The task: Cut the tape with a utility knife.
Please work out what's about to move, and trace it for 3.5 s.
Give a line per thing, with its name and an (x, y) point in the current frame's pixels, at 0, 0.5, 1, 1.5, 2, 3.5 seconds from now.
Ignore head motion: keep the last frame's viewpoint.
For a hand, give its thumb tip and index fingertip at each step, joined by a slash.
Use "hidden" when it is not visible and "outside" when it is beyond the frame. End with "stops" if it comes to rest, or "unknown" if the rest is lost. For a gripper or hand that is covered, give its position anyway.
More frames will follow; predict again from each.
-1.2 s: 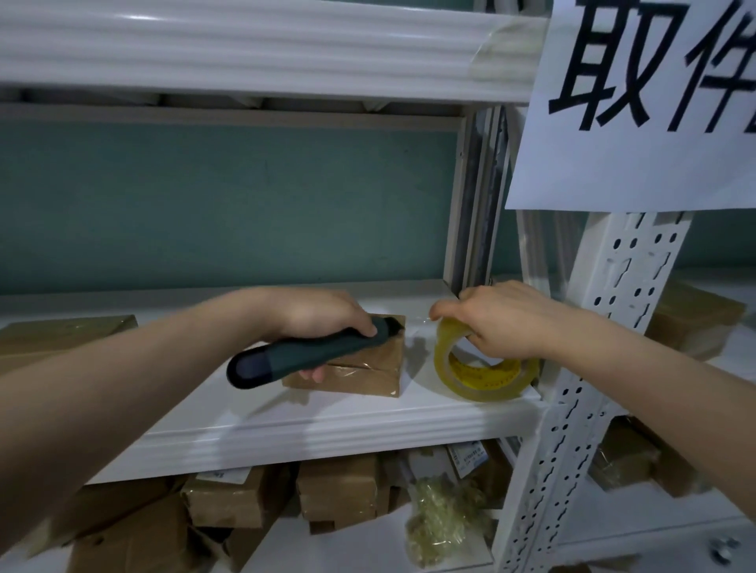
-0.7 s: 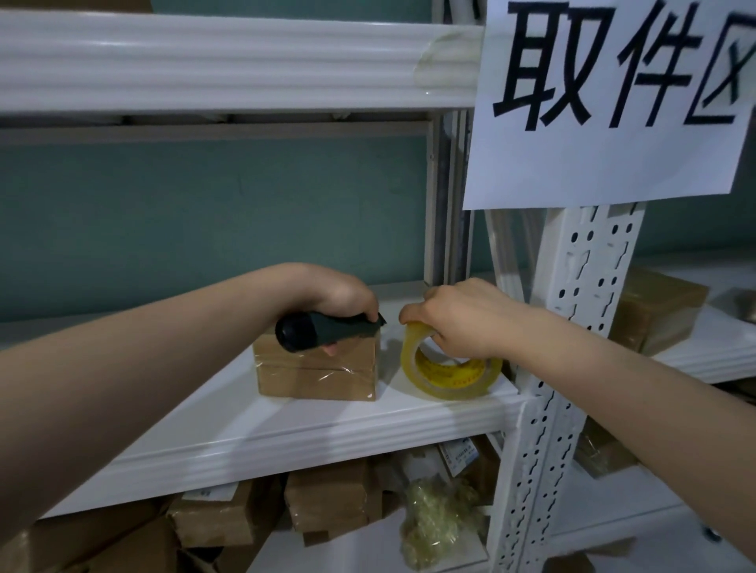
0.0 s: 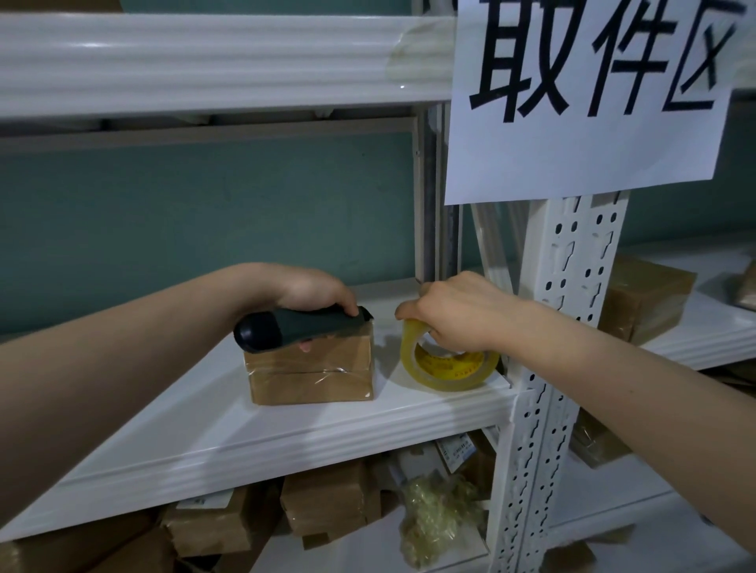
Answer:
dark green utility knife: (302, 327) (312, 334) (242, 317) (139, 401) (166, 424) (147, 419)
yellowish clear tape roll: (449, 351) (470, 342) (439, 340) (430, 340) (416, 320) (395, 333)
small taped cardboard box: (310, 366) (310, 366) (310, 366) (310, 366) (310, 366) (276, 352)
left hand: (351, 309)/(337, 330) (362, 320)/(344, 335) (280, 264)/(284, 286) (164, 336)/(175, 348) (172, 366)/(181, 393) (253, 368)/(229, 335)
right hand: (428, 315)/(388, 305) (454, 308)/(425, 303) (427, 322)/(402, 295) (397, 289)/(400, 299) (389, 295)/(401, 274) (325, 323)/(323, 321)

